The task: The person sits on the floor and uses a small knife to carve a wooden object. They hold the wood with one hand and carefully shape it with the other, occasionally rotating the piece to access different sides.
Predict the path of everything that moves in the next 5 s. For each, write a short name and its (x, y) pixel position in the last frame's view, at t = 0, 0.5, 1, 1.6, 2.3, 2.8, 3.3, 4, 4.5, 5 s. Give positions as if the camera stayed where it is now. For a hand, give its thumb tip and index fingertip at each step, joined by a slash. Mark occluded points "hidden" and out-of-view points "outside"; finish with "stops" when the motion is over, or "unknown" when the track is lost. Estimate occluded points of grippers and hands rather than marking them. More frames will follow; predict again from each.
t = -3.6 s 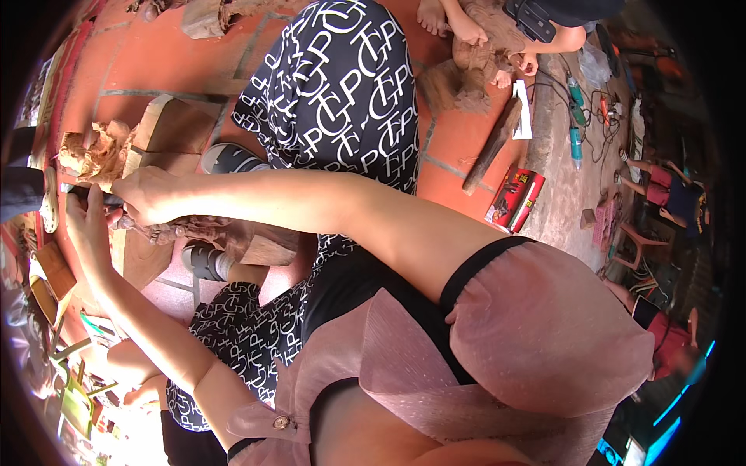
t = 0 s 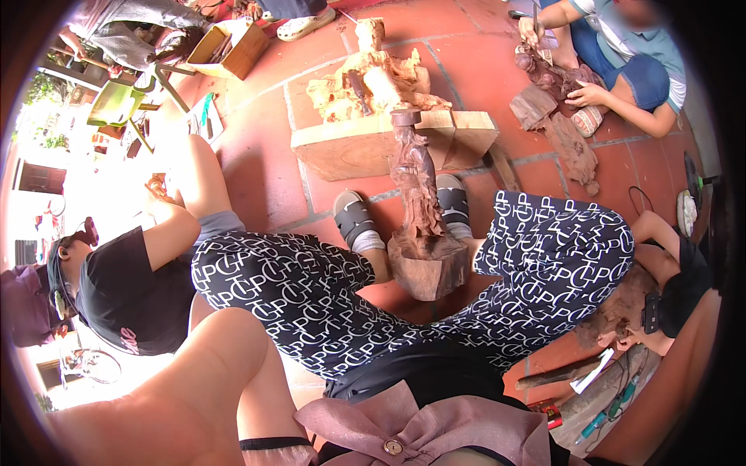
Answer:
flat metal carving knife: hidden hidden hidden (508, 73) (511, 104) (427, 88) (428, 95) (431, 84) (435, 79) (434, 92)
dark carved wooden statue: (420, 204) (420, 204) (423, 230) (434, 219) (416, 214) stops
right hand: (547, 250)/(536, 250) (619, 280)/(604, 265) unknown

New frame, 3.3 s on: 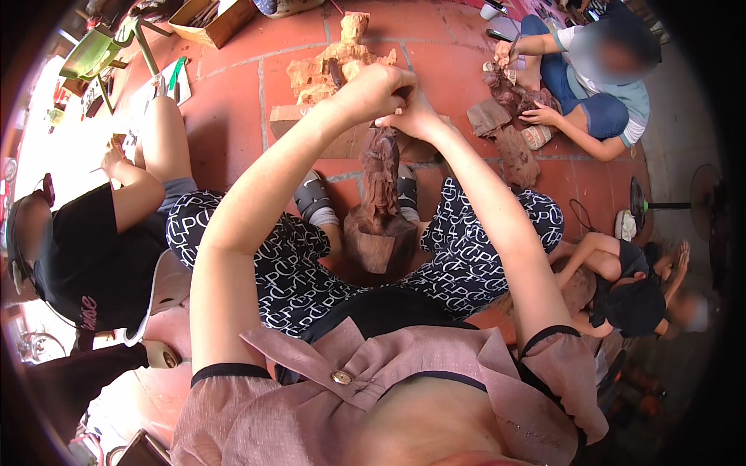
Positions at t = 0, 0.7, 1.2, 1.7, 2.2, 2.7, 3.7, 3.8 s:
flat metal carving knife: (403, 92) (407, 83) (412, 80) (409, 91) (416, 67) (410, 92) (424, 134) (417, 135)
left hand: (398, 98)/(405, 88) (403, 96)/(408, 87) (407, 94)/(412, 84) (402, 93)/(408, 86) (410, 74)/(419, 62) (400, 99)/(410, 89) (373, 169)/(368, 155) (409, 197)/(404, 167)
right hand: (378, 117)/(384, 95) (380, 115)/(386, 96) (385, 113)/(393, 90) (383, 113)/(392, 101) (389, 95)/(394, 88) (384, 110)/(389, 96) (403, 133)/(407, 146) (399, 132)/(405, 145)

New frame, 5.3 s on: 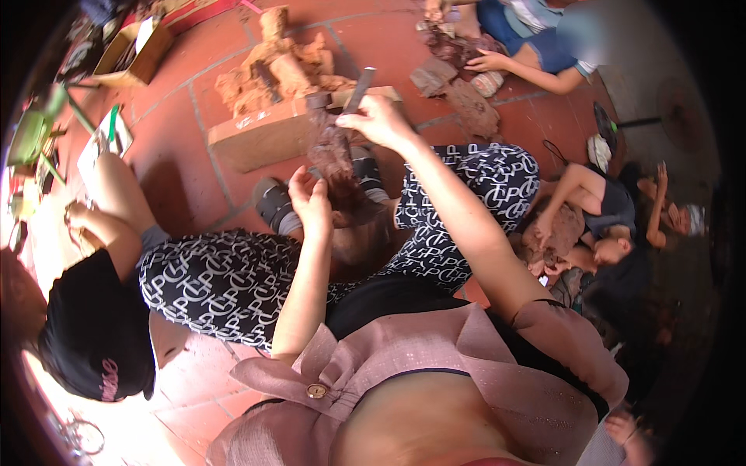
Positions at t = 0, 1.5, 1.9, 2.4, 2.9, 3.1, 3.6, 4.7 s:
flat metal carving knife: (357, 94) (325, 98) (317, 102) (326, 91) (326, 98) (321, 103) (378, 114) (381, 122)
dark carved wooden statue: (343, 181) (326, 171) (321, 178) (326, 184) (325, 191) (325, 192) (336, 176) (338, 181)
left hand: (321, 181)/(305, 169) (308, 176)/(301, 165) (305, 176)/(301, 167) (307, 178)/(304, 167) (306, 180)/(303, 171) (307, 180)/(303, 170) (336, 157)/(302, 153) (343, 152)/(320, 146)
right hand: (338, 125)/(343, 120) (318, 125)/(327, 121) (319, 123)/(324, 121) (319, 121)/(322, 115) (319, 124)/(324, 118) (320, 128)/(326, 126) (357, 123)/(365, 121) (356, 130)/(356, 120)

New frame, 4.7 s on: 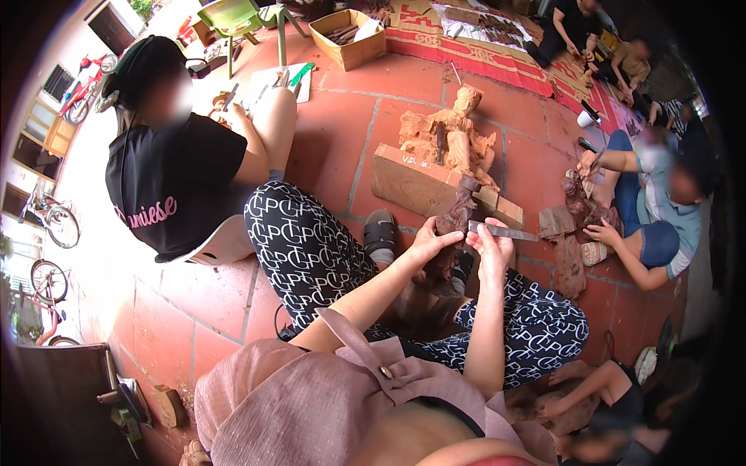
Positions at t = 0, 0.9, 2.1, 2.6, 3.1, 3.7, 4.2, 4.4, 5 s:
flat metal carving knife: (502, 232) (493, 225) (503, 191) (482, 195) (482, 181) (481, 181) (481, 189) (487, 183) (486, 183)
left hand: (462, 234)/(448, 219) (451, 244)/(447, 222) (505, 196)/(509, 188) (489, 191)/(494, 184) (488, 177)/(494, 181) stops
right hand: (482, 225)/(486, 218) (471, 227)/(471, 226) (478, 206)/(483, 201) (462, 207)/(470, 208) (464, 203)/(467, 193) (467, 203)/(470, 195) (469, 207)/(475, 206) (470, 204)/(475, 200) (471, 203)/(478, 201)

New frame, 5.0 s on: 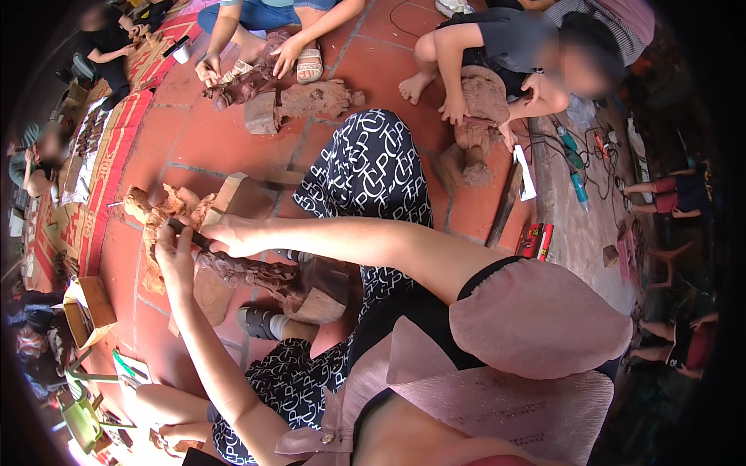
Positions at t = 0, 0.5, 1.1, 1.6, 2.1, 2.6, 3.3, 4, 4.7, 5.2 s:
flat metal carving knife: (194, 235) (193, 241) (197, 231) (186, 215) (193, 202) (194, 214) (195, 224) (183, 210) stops
left hand: (188, 230)/(189, 224) (185, 231)/(188, 224) (190, 221)/(192, 218) (187, 210)/(188, 211) (199, 201)/(195, 206) (198, 210)/(189, 215) (194, 210)/(190, 220) (189, 204)/(186, 209) (190, 207)/(186, 220) (187, 205)/(189, 212)
right hand: (214, 251)/(212, 244) (214, 251)/(210, 243) (219, 247)/(208, 241) (211, 237)/(209, 228) (222, 238)/(216, 229) (222, 241)/(218, 235) (214, 247)/(211, 241) (208, 243)/(204, 235) (215, 239)/(210, 231) (212, 237)/(203, 230)

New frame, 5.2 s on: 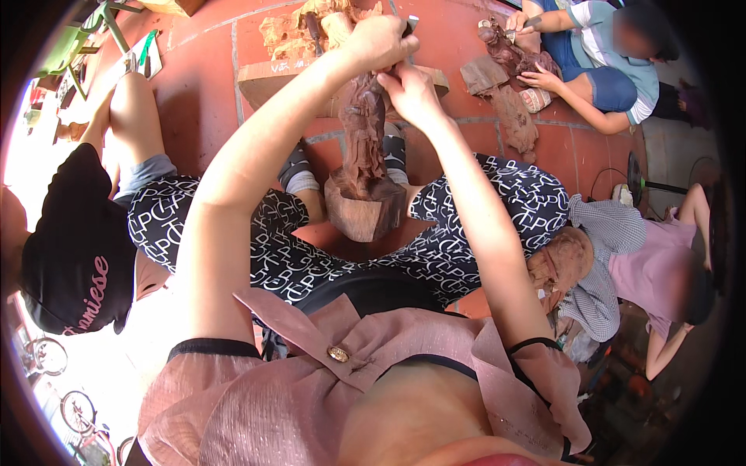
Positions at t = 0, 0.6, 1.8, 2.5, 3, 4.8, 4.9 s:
flat metal carving knife: (404, 35) (406, 31) (398, 35) (397, 35) (406, 40) (383, 31) (383, 32)
left hand: (412, 37)/(396, 40) (414, 37)/(400, 39) (403, 41)/(389, 43) (406, 43)/(392, 49) (410, 45)/(393, 46) (390, 31)/(380, 32) (390, 31)/(379, 31)

